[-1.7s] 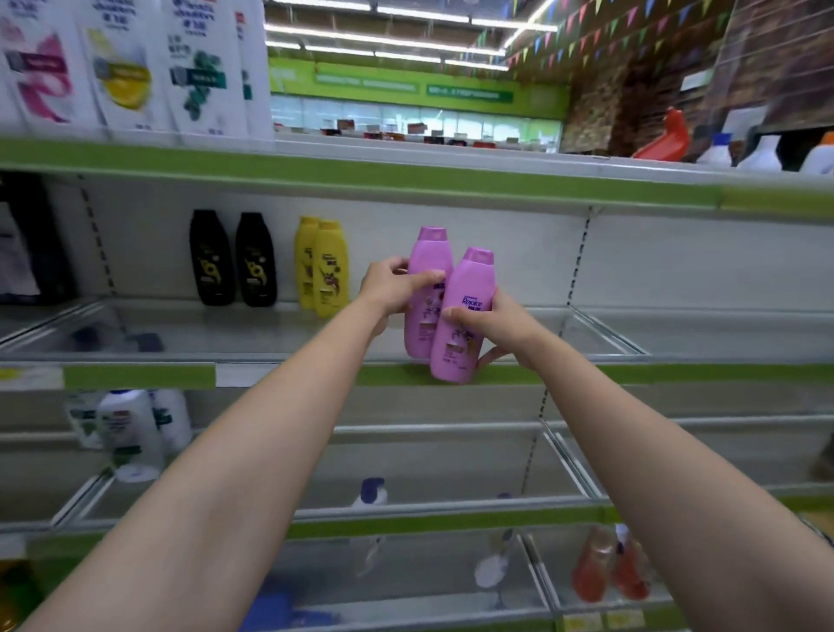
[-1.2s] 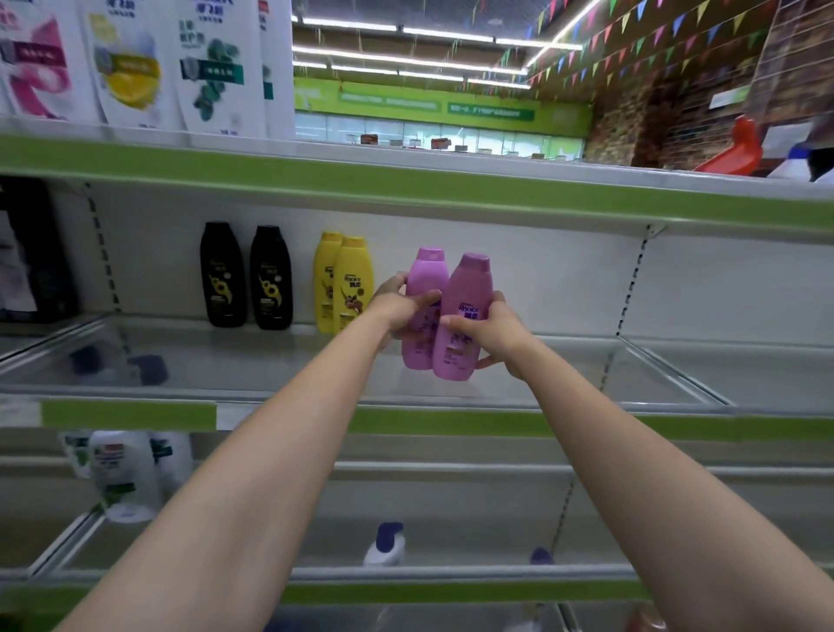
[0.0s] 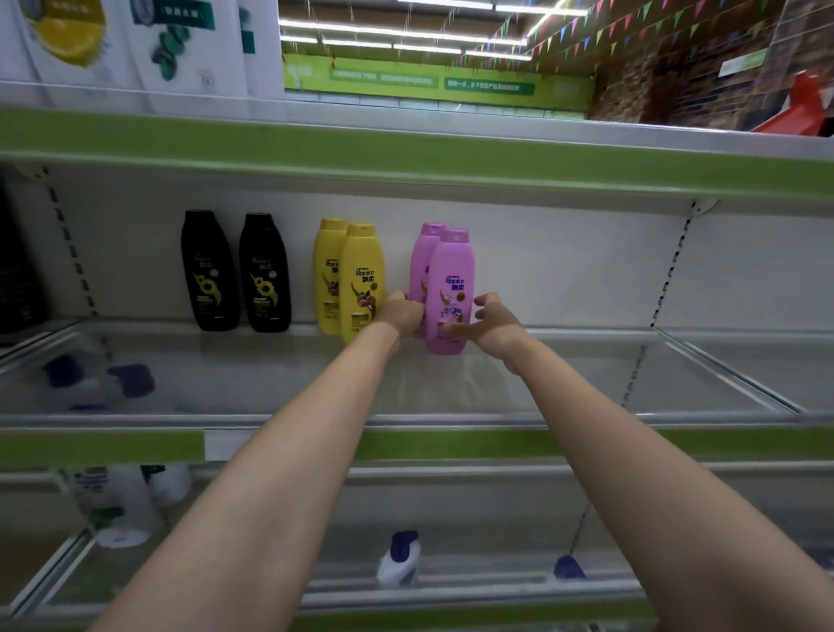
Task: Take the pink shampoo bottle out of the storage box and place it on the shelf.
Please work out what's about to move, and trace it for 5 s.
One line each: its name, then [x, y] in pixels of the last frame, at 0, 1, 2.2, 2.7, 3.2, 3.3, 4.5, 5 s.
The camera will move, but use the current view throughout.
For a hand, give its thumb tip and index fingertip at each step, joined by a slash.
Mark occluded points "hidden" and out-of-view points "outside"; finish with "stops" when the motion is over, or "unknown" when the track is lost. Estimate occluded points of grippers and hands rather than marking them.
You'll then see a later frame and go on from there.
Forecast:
left hand: [427, 313]/[429, 306] [720, 496]/[741, 508] outside outside outside outside outside outside
right hand: [438, 328]/[472, 302] [726, 534]/[738, 504] outside outside outside outside outside outside

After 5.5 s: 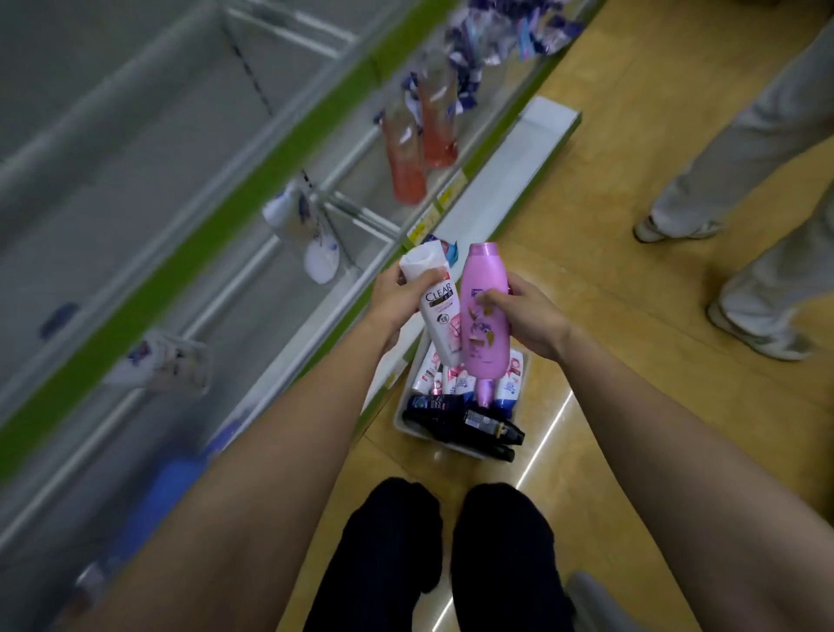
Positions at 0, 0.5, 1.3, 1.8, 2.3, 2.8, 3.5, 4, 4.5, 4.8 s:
pink shampoo bottle: [485, 311] [450, 183] hidden hidden hidden hidden hidden hidden hidden hidden
left hand: [444, 274]/[433, 264] [342, 52]/[335, 131] unknown
right hand: [475, 298]/[474, 281] [423, 161]/[411, 156] unknown

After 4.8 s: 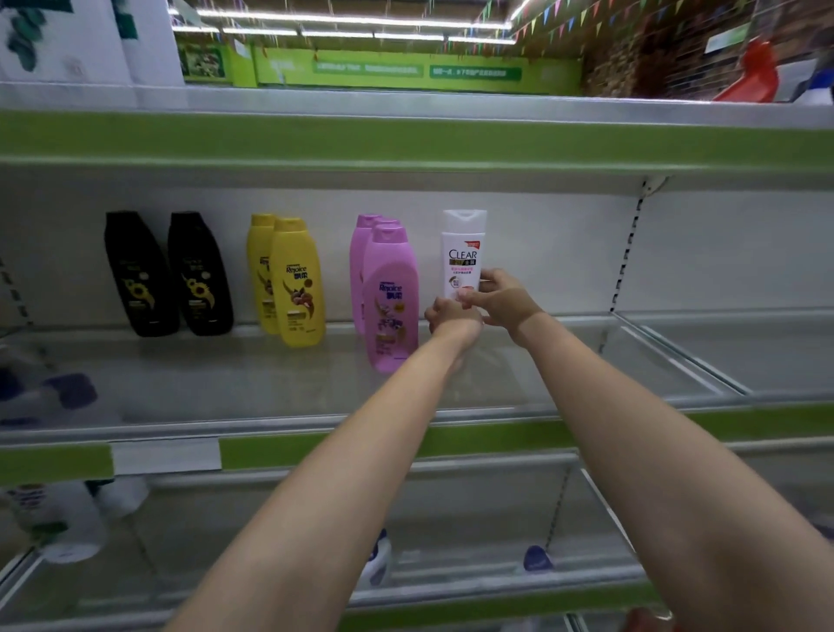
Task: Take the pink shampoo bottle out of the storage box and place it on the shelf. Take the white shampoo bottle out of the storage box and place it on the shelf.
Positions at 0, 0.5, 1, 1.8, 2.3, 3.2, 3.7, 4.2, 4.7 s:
left hand: [466, 308]/[445, 305] [500, 347]/[508, 331] [631, 471]/[635, 459] outside outside outside outside outside outside
right hand: [460, 297]/[471, 281] [532, 343]/[543, 324] [662, 507]/[673, 473] outside outside outside outside outside outside

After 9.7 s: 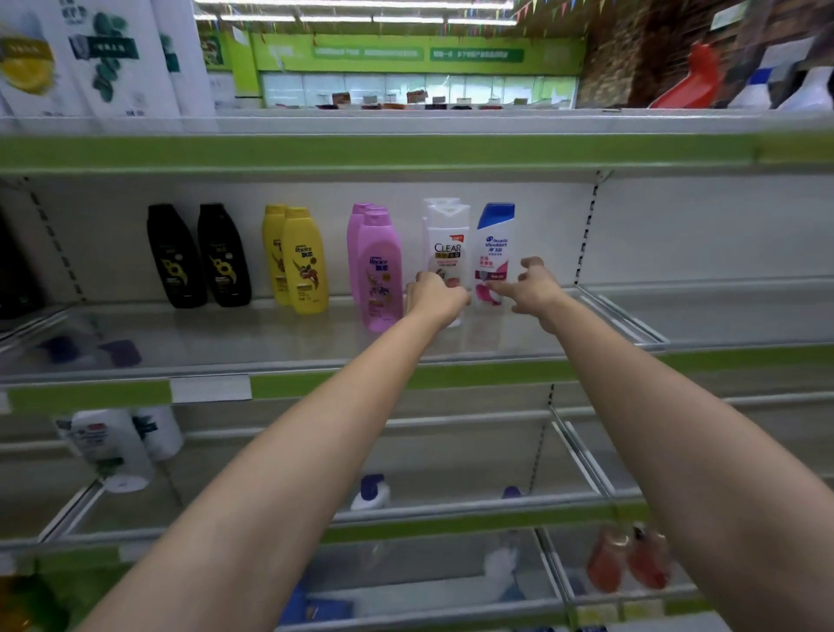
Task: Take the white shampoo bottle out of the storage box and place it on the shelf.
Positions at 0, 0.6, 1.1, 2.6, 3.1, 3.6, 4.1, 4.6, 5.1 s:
pink shampoo bottle: outside outside outside outside outside outside outside outside [599, 548]
blue-capped Head & Shoulders bottle: outside outside outside outside outside outside outside outside [650, 575]
left hand: [471, 298]/[445, 288] [560, 408]/[563, 402] [617, 564]/[621, 575] outside outside outside outside outside [609, 533]/[600, 515]
right hand: [488, 284]/[520, 264] [583, 408]/[589, 387] [652, 590]/[658, 582] outside outside outside outside outside [632, 589]/[630, 556]

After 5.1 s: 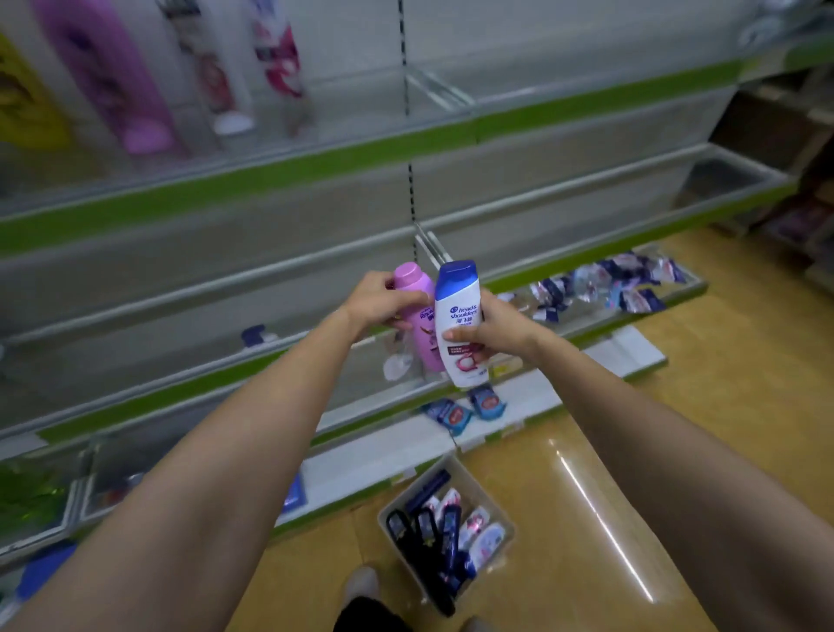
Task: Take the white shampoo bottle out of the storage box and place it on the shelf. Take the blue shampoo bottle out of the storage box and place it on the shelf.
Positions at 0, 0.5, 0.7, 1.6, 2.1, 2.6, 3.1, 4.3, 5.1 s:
pink shampoo bottle: [420, 317] [343, 182] [282, 133] [70, 64] [79, 67] [83, 62] [83, 62] [83, 62] hidden
blue-capped Head & Shoulders bottle: [460, 324] [397, 187] [334, 128] [124, 35] [137, 39] [206, 24] [280, 18] [270, 12] hidden
left hand: [428, 302]/[424, 292] [347, 107]/[349, 124] [295, 89]/[281, 76] [70, 44]/[59, 34] [75, 64]/[32, 45] [151, 68]/[122, 47] [272, 76]/[268, 64] [353, 180]/[356, 169] [427, 426]/[429, 408]
right hand: [446, 339]/[449, 317] [377, 204]/[378, 188] [324, 156]/[325, 140] [128, 64]/[162, 46] [137, 68]/[173, 47] [198, 62]/[214, 42] [273, 51]/[297, 26] [387, 172]/[391, 140] [457, 431]/[460, 405]

